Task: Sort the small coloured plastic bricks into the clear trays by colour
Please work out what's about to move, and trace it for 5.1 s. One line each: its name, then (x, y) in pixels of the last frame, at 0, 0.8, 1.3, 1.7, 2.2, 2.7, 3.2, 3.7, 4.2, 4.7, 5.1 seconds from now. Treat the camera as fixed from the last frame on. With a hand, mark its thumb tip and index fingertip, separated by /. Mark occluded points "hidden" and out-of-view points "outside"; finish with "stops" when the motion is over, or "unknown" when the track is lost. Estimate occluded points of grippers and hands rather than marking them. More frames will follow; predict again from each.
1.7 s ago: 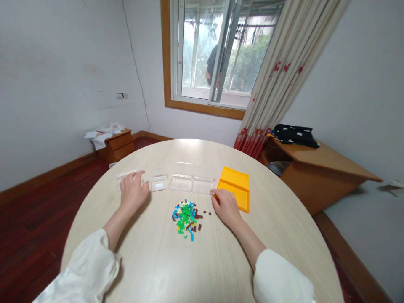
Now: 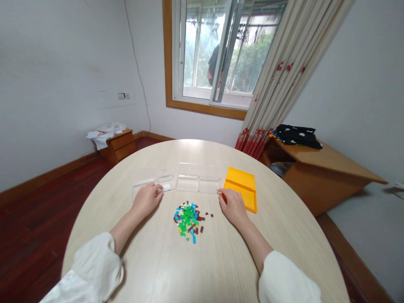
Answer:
left hand: (161, 193)/(162, 191) (161, 187)/(162, 183) (171, 256)/(168, 222) (176, 271)/(170, 231) (176, 270)/(169, 232) (179, 208)/(180, 201) (191, 189)/(197, 190) (192, 192)/(197, 194) (187, 189)/(192, 192) (188, 190)/(193, 196) (184, 185)/(190, 193)
right hand: (221, 196)/(218, 192) (223, 195)/(221, 187) (226, 255)/(228, 227) (213, 266)/(220, 233) (212, 266)/(219, 232) (213, 227)/(214, 207) (203, 197)/(196, 191) (202, 198)/(195, 196) (187, 231)/(182, 213) (193, 215)/(186, 215) (171, 276)/(171, 265)

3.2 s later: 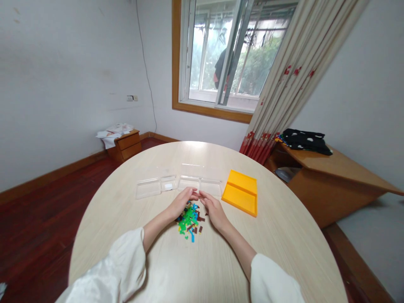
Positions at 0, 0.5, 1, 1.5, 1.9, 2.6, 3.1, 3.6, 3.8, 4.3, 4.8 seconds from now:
left hand: (192, 189)/(197, 191) (192, 191)/(197, 194) (187, 189)/(192, 192) (188, 190)/(193, 196) (185, 185)/(190, 193) (195, 205)/(196, 200) (185, 213)/(194, 215) (186, 217)/(193, 219) (187, 217)/(193, 220) (187, 223)/(192, 223) (190, 222)/(193, 225)
right hand: (203, 197)/(196, 191) (202, 199)/(195, 196) (186, 229)/(182, 212) (192, 215)/(186, 214) (168, 269)/(169, 259) (196, 227)/(191, 229) (205, 221)/(200, 223) (206, 224)/(198, 229) (206, 227)/(198, 232) (201, 226)/(200, 232) (202, 219)/(200, 223)

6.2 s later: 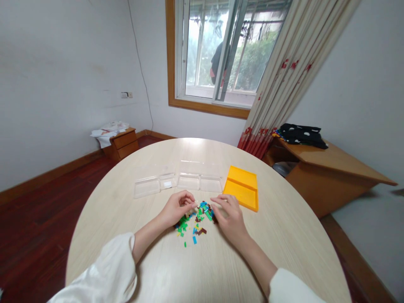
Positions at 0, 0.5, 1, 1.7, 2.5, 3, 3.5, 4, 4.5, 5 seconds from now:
small yellow brick: (196, 204) (200, 212) hidden hidden hidden hidden hidden hidden hidden hidden
small yellow brick: hidden hidden hidden hidden hidden (198, 205) (202, 211) (244, 189) hidden hidden
left hand: (200, 206)/(194, 203) (203, 210)/(198, 209) (196, 211)/(200, 212) (196, 214)/(199, 218) (195, 213)/(197, 218) (196, 207)/(198, 210) (199, 209)/(199, 212) (197, 210)/(192, 217) (192, 223)/(197, 226) (196, 221)/(197, 225)
right hand: (215, 205)/(211, 200) (202, 213)/(201, 215) (242, 190)/(240, 190) (237, 192)/(235, 187) (233, 193)/(230, 189) (208, 210)/(203, 205) (204, 213)/(202, 214) (246, 190)/(244, 193) (246, 191)/(244, 188) (240, 192)/(236, 191)

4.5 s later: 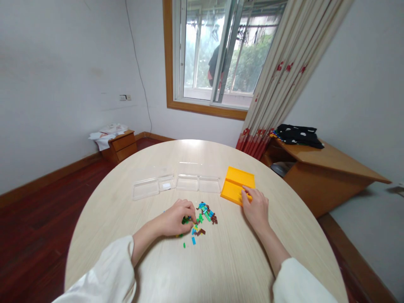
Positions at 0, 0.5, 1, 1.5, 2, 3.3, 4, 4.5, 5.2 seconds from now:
left hand: (190, 224)/(196, 227) (195, 222)/(195, 226) (194, 216)/(194, 220) (195, 220)/(196, 223) (197, 213)/(196, 218) (197, 204)/(185, 216) (198, 232)/(203, 234) (195, 231)/(202, 234) (191, 234)/(203, 236)
right hand: (244, 191)/(242, 188) (237, 193)/(233, 191) (224, 199)/(219, 197) (221, 200)/(216, 197) (215, 204)/(209, 202) (233, 196)/(230, 200) (248, 188)/(251, 181) (245, 189)/(248, 181) (243, 190)/(246, 182)

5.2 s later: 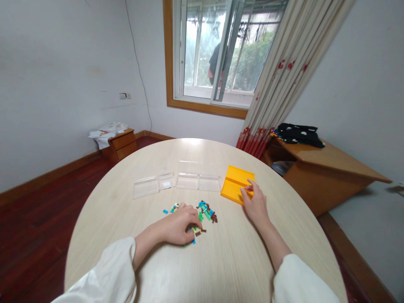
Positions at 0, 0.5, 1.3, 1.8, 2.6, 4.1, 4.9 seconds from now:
small yellow brick: hidden (199, 231) (199, 232) (200, 224) (201, 211) hidden hidden
left hand: (191, 233)/(202, 235) (197, 231)/(204, 236) (198, 233)/(202, 237) (198, 227)/(200, 233) (203, 210)/(197, 211) (182, 230)/(191, 230) (187, 228)/(189, 231)
right hand: (243, 188)/(246, 181) (242, 188)/(245, 181) (241, 189)/(243, 181) (240, 189)/(241, 182) (201, 213)/(200, 214) (241, 189)/(242, 183) (237, 190)/(238, 184)

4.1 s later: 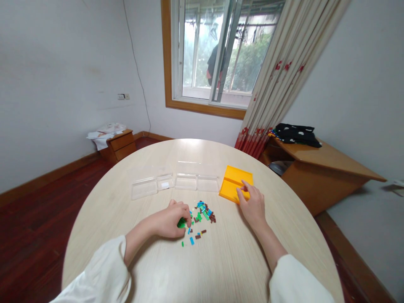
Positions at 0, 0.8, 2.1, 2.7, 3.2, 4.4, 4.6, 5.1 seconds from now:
left hand: (180, 231)/(189, 231) (185, 228)/(187, 231) (200, 226)/(194, 230) (201, 236)/(200, 236) (201, 234)/(200, 237) (200, 230)/(199, 235) (198, 224)/(198, 231) (196, 207)/(195, 212)
right hand: (239, 189)/(240, 182) (235, 190)/(235, 184) (233, 192)/(231, 194) (243, 187)/(242, 184) (241, 188)/(240, 184) (239, 189)/(238, 185) (237, 189)/(236, 185) (205, 211)/(201, 206)

